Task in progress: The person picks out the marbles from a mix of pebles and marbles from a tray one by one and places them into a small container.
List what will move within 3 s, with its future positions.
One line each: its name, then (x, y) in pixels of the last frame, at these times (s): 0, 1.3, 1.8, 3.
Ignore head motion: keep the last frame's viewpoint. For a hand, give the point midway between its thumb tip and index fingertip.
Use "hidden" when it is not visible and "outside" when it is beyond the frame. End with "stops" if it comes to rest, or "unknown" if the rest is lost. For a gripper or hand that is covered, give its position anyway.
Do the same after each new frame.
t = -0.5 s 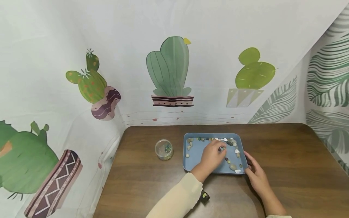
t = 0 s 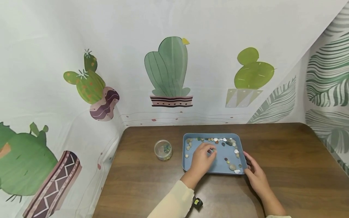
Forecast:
green glass marble: (210, 151) (162, 151) hidden hidden
left hand: (218, 151) (168, 148) (160, 148) (158, 147)

